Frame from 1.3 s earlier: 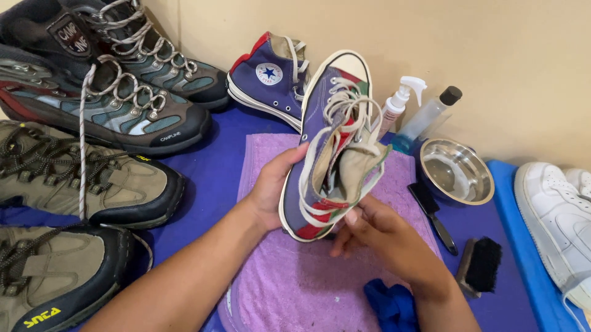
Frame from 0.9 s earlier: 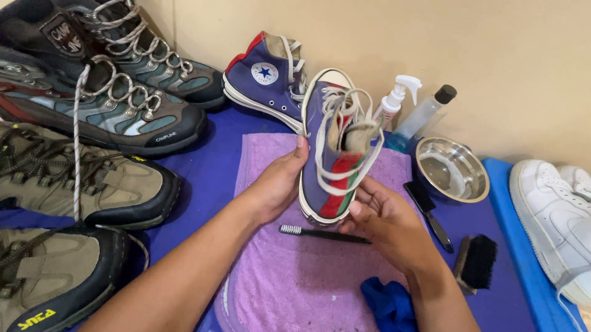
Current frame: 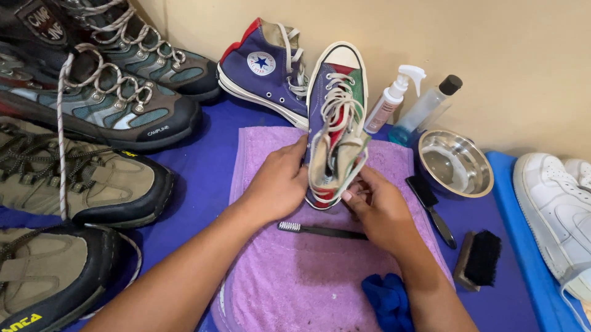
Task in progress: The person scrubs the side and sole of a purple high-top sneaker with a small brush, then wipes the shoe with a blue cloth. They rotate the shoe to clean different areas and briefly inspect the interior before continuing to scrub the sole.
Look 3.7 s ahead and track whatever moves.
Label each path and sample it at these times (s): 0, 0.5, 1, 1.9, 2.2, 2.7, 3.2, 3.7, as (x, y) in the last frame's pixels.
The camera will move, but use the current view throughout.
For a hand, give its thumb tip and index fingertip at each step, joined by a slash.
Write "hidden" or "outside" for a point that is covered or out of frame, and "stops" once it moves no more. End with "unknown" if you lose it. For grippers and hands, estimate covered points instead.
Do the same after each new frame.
black toothbrush with white bristles: (323, 231) (330, 232) (363, 232) (343, 251) (328, 243) (385, 245) (483, 174) (477, 179)
left hand: (310, 167)/(314, 137) (341, 216)/(326, 161) (334, 208)/(316, 176) (304, 192)/(305, 181) (306, 190)/(307, 180) (305, 190)/(305, 180) (309, 191)/(311, 179) (309, 192)/(312, 180)
right hand: (343, 198)/(345, 169) (346, 233)/(349, 225) (374, 240)/(387, 240) (354, 269)/(335, 262) (338, 256)/(329, 264) (388, 260)/(385, 246) (476, 165)/(466, 171) (476, 168)/(469, 172)

